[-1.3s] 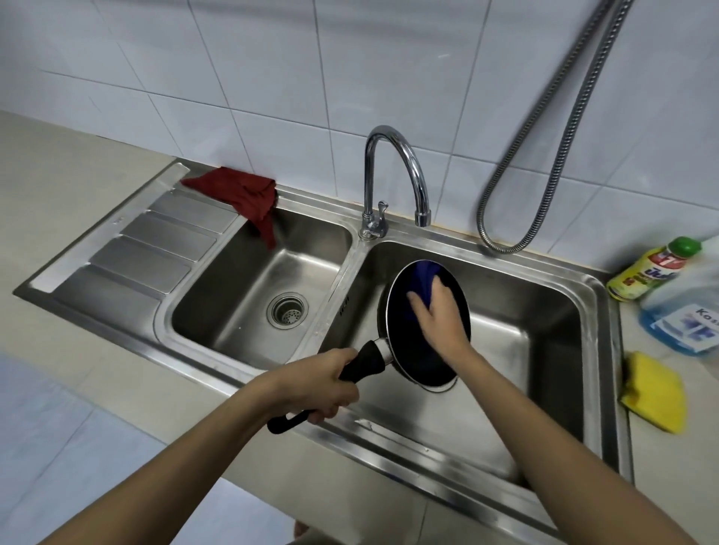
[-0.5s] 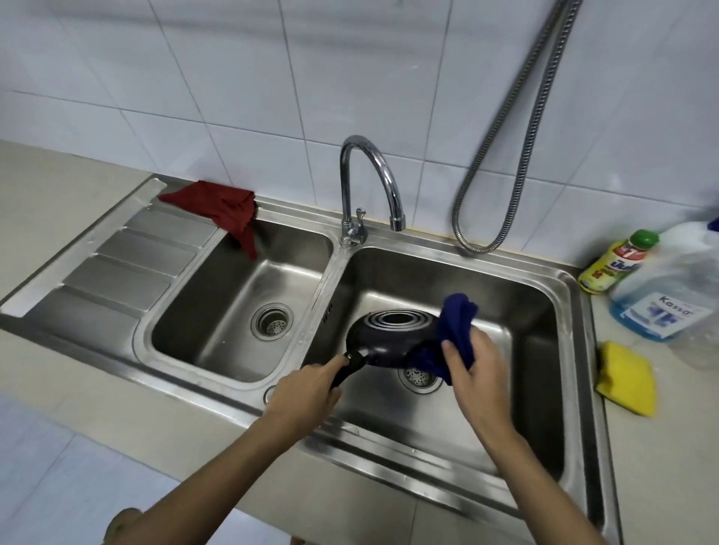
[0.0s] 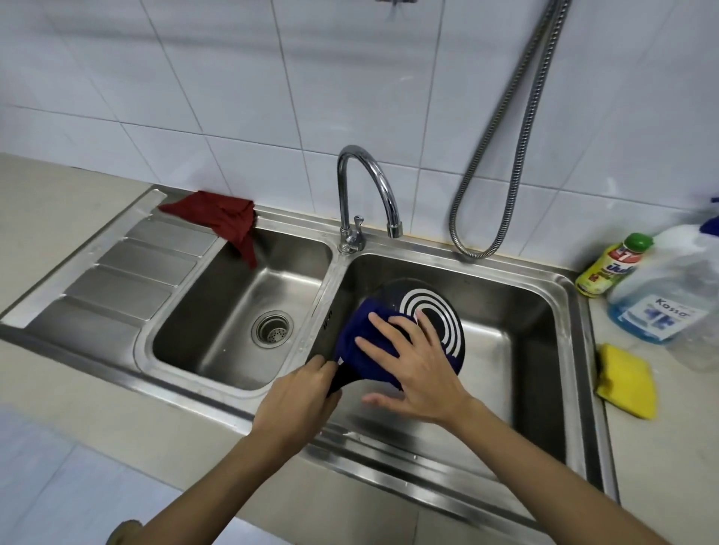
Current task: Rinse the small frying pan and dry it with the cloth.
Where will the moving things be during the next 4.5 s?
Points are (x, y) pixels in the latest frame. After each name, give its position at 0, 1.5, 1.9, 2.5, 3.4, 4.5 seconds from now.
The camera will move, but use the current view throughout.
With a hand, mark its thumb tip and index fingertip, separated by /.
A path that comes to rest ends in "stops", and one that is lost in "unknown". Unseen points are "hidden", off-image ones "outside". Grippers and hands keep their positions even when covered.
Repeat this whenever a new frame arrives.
small black frying pan: (416, 326) (401, 317) (425, 339) (395, 331) (401, 344) (400, 344)
dark blue cloth: (368, 337) (476, 332) (362, 321) (456, 324) (394, 294) (430, 317)
left hand: (347, 379)/(345, 364) (343, 377)/(335, 378) (349, 382)/(345, 371) (334, 382)/(331, 378) (335, 386)/(331, 381) (332, 393)/(329, 390)
right hand: (364, 386)/(364, 340) (486, 315)/(479, 312) (362, 338)/(361, 326) (462, 304)/(457, 312) (399, 291)/(402, 295) (425, 294)/(428, 303)

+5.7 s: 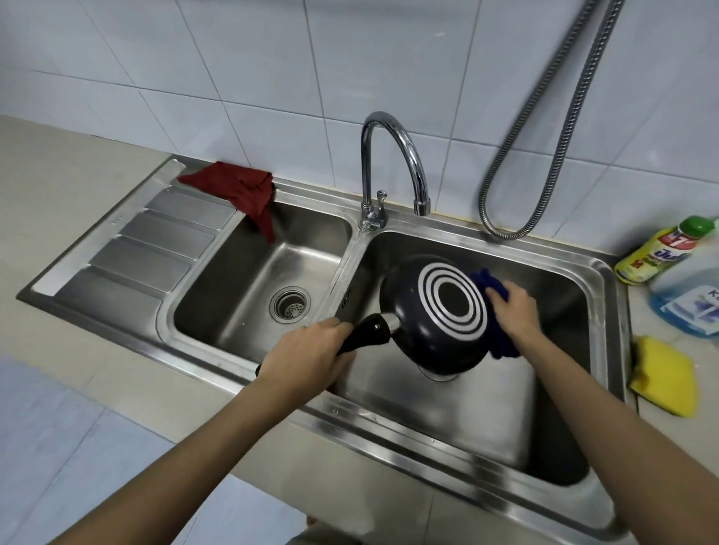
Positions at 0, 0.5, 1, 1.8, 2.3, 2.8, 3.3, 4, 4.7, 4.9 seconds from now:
small black frying pan: (438, 316) (491, 355) (557, 344) outside hidden hidden outside outside outside outside
dark blue cloth: (494, 312) (544, 391) (697, 485) (679, 477) stops
left hand: (357, 346)/(353, 334) (420, 381)/(408, 383) (465, 393)/(454, 418) outside unknown
right hand: (492, 290)/(491, 291) (567, 382)/(565, 371) (667, 436)/(654, 455) outside unknown

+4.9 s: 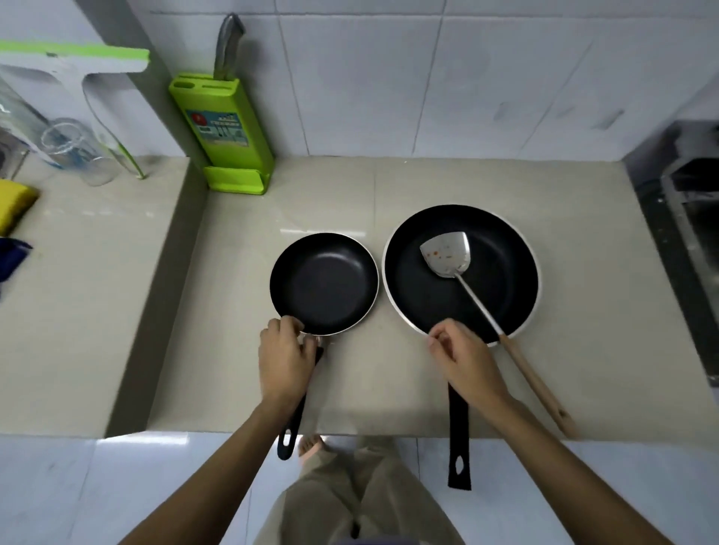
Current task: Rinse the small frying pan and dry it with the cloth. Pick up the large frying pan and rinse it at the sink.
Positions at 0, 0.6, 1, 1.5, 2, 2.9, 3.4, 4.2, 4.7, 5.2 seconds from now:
large purple and black frying pan: (462, 275) (449, 273) (443, 268) (474, 247) (289, 150) outside outside outside outside outside
metal spatula with wooden handle: (491, 320) (488, 323) (518, 325) (544, 305) (367, 193) outside outside outside outside outside
left hand: (306, 337)/(300, 332) (465, 403)/(458, 402) (409, 384)/(405, 386) (424, 351)/(418, 352) (207, 317)/(195, 322) outside outside outside outside outside
right hand: (429, 340)/(431, 340) (526, 377)/(534, 386) (551, 389)/(558, 398) (581, 369)/(586, 378) (420, 259)/(434, 269) outside outside outside outside outside

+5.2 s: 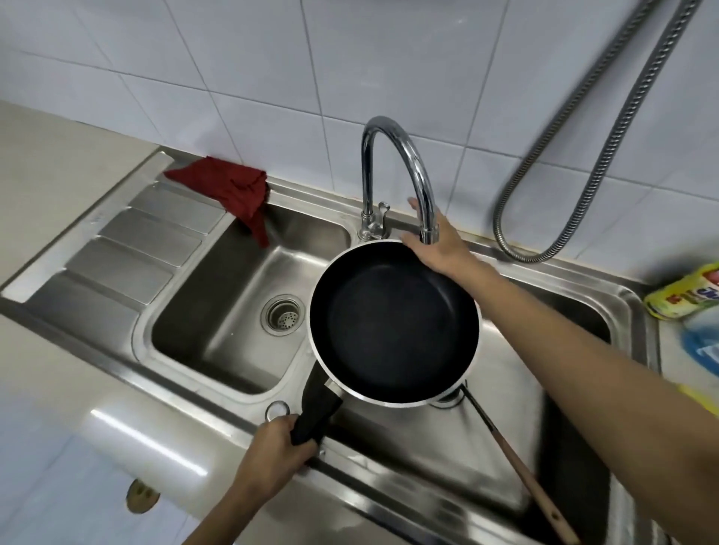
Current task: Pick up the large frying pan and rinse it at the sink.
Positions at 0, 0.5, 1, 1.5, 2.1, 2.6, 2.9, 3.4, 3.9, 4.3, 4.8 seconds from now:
large purple and black frying pan: (393, 323) (391, 324) (391, 326) (390, 327) (393, 329) (392, 326) (392, 325) (394, 327) (396, 329) (390, 327) (405, 345)
yellow sponge: (701, 399) (701, 399) (701, 399) (701, 399) (701, 399) (701, 399) (701, 399) (701, 399) (701, 399) (701, 399) (668, 399)
chrome tap handle: (382, 211) (371, 229) (376, 232) (376, 232) (376, 232) (376, 232) (376, 232) (376, 232) (383, 216) stops
left hand: (312, 446)/(307, 450) (300, 442)/(290, 443) (300, 444)/(295, 445) (301, 439)/(293, 437) (302, 438)/(294, 435) (301, 438)/(292, 436) (306, 435)/(295, 435) (299, 439)/(288, 432) (306, 440)/(287, 437) (303, 445)/(288, 439) (310, 449)/(292, 449)
right hand: (400, 234)/(410, 209) (383, 232)/(365, 231) (494, 341)/(495, 350) (442, 394)/(435, 413) (443, 400)/(432, 419) (443, 396)/(435, 420) (445, 393)/(436, 420) (412, 225)/(411, 218) (374, 209)/(384, 218) (537, 336)/(543, 328) (650, 413)/(698, 400)

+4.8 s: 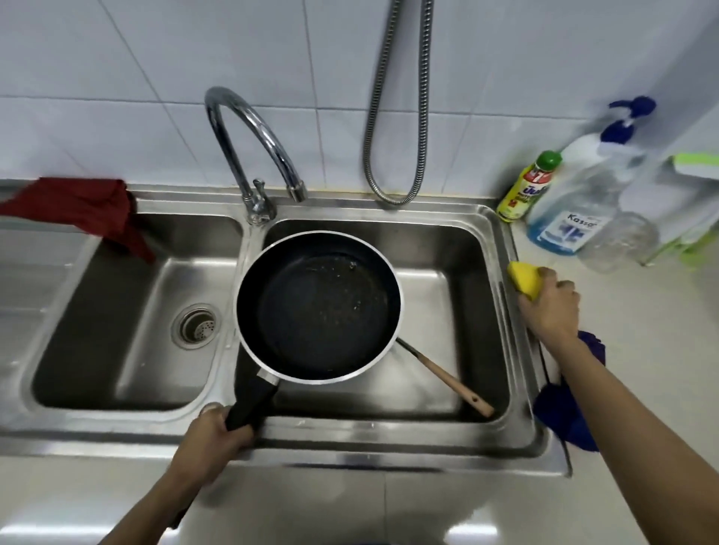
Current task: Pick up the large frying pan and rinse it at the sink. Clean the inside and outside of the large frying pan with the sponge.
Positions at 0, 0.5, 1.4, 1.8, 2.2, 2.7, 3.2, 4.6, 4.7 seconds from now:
large purple and black frying pan: (319, 307) (331, 302) (364, 313) (347, 315) (354, 336) (347, 314) (348, 297) (323, 308) (329, 305)
yellow sponge: (528, 281) (304, 333) (311, 292) (356, 353) (346, 312) (299, 326) (381, 319) (371, 319) (366, 332)
left hand: (255, 432)/(235, 439) (258, 433)/(248, 439) (291, 427)/(279, 433) (281, 417)/(266, 420) (289, 425)/(265, 436) (292, 407)/(271, 414) (302, 392)/(285, 402) (269, 405)/(257, 413) (278, 399)/(266, 405)
right hand: (519, 295)/(546, 274) (314, 352)/(296, 312) (317, 312)/(315, 285) (355, 362)/(347, 337) (347, 322)/(349, 298) (301, 334)/(297, 308) (374, 321)/(375, 302) (364, 316)/(364, 305) (355, 336)/(351, 322)

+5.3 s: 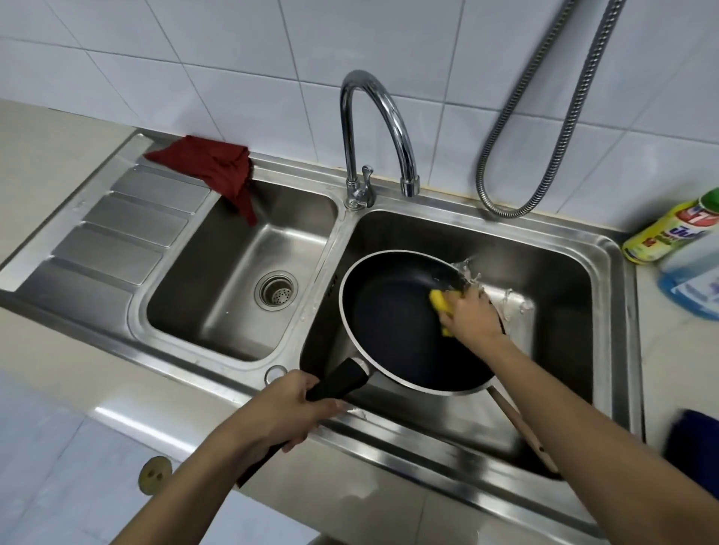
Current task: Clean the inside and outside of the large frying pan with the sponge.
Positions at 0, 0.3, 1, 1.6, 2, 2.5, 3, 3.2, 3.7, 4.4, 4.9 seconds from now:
large purple and black frying pan: (420, 321) (413, 312) (415, 307) (426, 315) (430, 309) (437, 311) (449, 341) (457, 349) (432, 332) (446, 302) (437, 318)
yellow sponge: (443, 307) (403, 352) (419, 342) (449, 327) (431, 348) (515, 249) (380, 288) (440, 285) (411, 311) (659, 355) (666, 348)
left hand: (344, 403)/(328, 410) (337, 393)/(323, 396) (347, 393)/(333, 401) (353, 403)/(336, 408) (357, 399)/(343, 403) (326, 381)/(325, 363) (284, 381)/(309, 360) (284, 394)/(306, 372) (310, 361)/(307, 353) (350, 380)/(331, 383) (367, 443)/(347, 457)
right hand: (442, 317)/(447, 300) (398, 358)/(391, 334) (413, 354)/(405, 333) (445, 335)/(448, 311) (440, 352)/(435, 330) (512, 252)/(526, 221) (391, 287)/(391, 271) (441, 287)/(450, 282) (418, 318)/(418, 297) (658, 366)/(676, 350) (645, 364)/(674, 347)

